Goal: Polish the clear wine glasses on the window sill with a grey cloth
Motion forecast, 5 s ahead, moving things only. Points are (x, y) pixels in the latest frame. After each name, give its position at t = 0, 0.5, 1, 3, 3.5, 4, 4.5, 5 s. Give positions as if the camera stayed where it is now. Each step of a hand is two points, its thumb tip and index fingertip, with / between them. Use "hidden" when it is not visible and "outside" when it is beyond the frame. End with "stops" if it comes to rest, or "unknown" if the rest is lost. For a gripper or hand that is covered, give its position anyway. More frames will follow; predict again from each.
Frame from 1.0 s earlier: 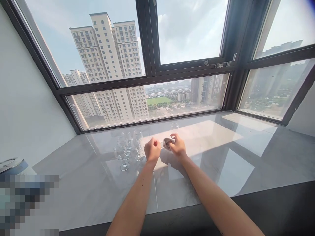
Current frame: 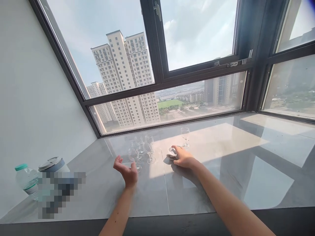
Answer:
grey cloth: (172, 153) (172, 151) (177, 142) (178, 141) (177, 141) (176, 143) (175, 146) (167, 152)
clear wine glass: (135, 157) (145, 159) (171, 143) hidden hidden hidden (188, 141) (188, 141)
clear wine glass: (149, 150) (149, 150) (149, 150) (149, 150) (149, 150) (149, 150) (148, 151) (162, 148)
left hand: (134, 162)/(122, 156) (147, 161)/(144, 154) (170, 148)/(169, 143) unknown
right hand: (177, 160)/(172, 149) (178, 157)/(172, 146) (179, 147)/(179, 136) (181, 146)/(182, 134) (180, 147)/(180, 134) (180, 148)/(179, 136) (178, 150)/(176, 138) (173, 156)/(166, 143)

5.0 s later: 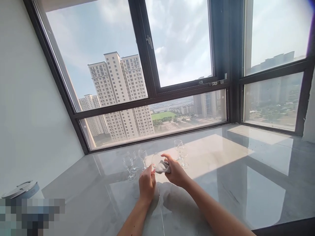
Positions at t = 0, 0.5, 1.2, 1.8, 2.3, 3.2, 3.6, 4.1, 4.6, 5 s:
grey cloth: (162, 167) (169, 158) (169, 158) (201, 144) (180, 155) (164, 170) (158, 176) (167, 163) (162, 166) (167, 167)
clear wine glass: (157, 163) (165, 169) (160, 162) (182, 171) (184, 168) (188, 164) stops
clear wine glass: (129, 165) (129, 165) (129, 165) (129, 165) (129, 165) (134, 161) (153, 175) (158, 168) (153, 164) (159, 170)
left hand: (153, 172)/(157, 169) (157, 173)/(160, 173) (156, 170)/(157, 172) (185, 177)/(184, 182) (179, 172)/(179, 170) (135, 168)/(136, 168) (148, 172)/(151, 168) (150, 171)/(154, 167) (149, 171)/(151, 168) (149, 174)/(153, 171)
right hand: (169, 172)/(161, 157) (173, 163)/(168, 151) (169, 163)/(169, 150) (196, 144)/(209, 138) (180, 158)/(186, 146) (169, 175)/(163, 161) (165, 180)/(156, 162) (169, 166)/(169, 153) (163, 171)/(164, 154) (172, 172)/(165, 156)

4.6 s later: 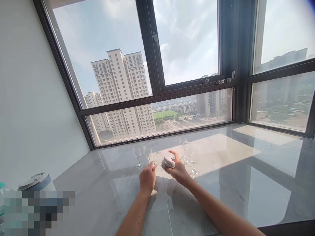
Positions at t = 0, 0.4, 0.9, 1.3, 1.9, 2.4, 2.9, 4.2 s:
grey cloth: (168, 163) (171, 165) (170, 166) (168, 165) (170, 163) (173, 157) (173, 158) (198, 153)
clear wine glass: (158, 161) (164, 167) (164, 167) (162, 166) (163, 164) (155, 161) (156, 161) (173, 145)
left hand: (154, 167)/(155, 165) (154, 170)/(158, 168) (155, 170)/(158, 167) (153, 170)/(157, 167) (158, 170)/(161, 168) (161, 164)/(163, 168) (162, 165)/(163, 166) (171, 154)/(172, 153)
right hand: (168, 168)/(169, 152) (177, 170)/(170, 154) (172, 163)/(170, 153) (172, 167)/(169, 154) (172, 164)/(170, 152) (176, 161)/(175, 153) (179, 161)/(179, 154) (200, 153)/(199, 151)

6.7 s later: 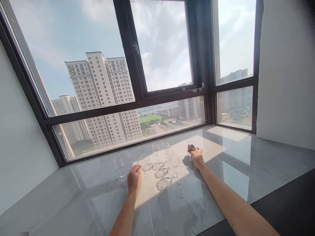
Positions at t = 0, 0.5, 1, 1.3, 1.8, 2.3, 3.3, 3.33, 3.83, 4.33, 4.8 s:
grey cloth: (191, 149) (191, 149) (144, 171) (153, 166) (154, 166) (157, 169) (157, 167) (158, 167) (154, 172) (154, 170) (154, 169)
clear wine glass: (143, 162) (143, 162) (142, 169) (147, 167) (148, 163) (149, 168) stops
right hand: (189, 149)/(196, 147) (190, 149)/(196, 147) (154, 172)/(147, 160) (159, 169)/(153, 157) (158, 170)/(156, 158) (164, 174)/(159, 159) (158, 168)/(160, 158) (158, 168)/(160, 158) (155, 175)/(153, 165) (158, 173)/(155, 161) (155, 172)/(155, 160)

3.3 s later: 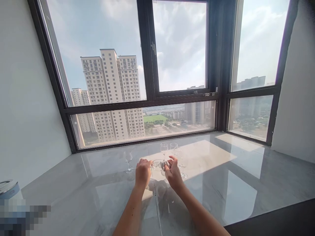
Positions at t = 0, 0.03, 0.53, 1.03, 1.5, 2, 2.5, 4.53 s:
left hand: (149, 165)/(153, 165) (148, 165)/(153, 164) (150, 165)/(153, 165) (150, 165)/(154, 165) (145, 167)/(151, 164) (151, 168)/(153, 170) (152, 167)/(153, 165) (161, 168)/(159, 167)
right hand: (166, 166)/(168, 157) (167, 166)/(169, 157) (163, 173)/(161, 163) (166, 171)/(164, 159) (163, 170)/(164, 158) (166, 172)/(163, 161) (170, 165)/(170, 157) (165, 173)/(165, 154)

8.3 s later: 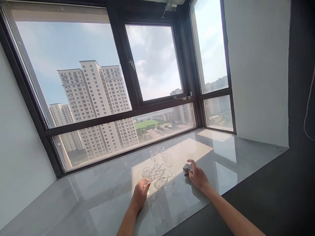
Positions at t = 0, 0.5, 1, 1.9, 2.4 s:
clear wine glass: (147, 177) (160, 174) (160, 177) (147, 185) (117, 173)
left hand: (150, 182)/(152, 183) (163, 184)/(165, 181) (154, 182)/(154, 193) (156, 218)/(155, 198) (126, 186)/(121, 182)

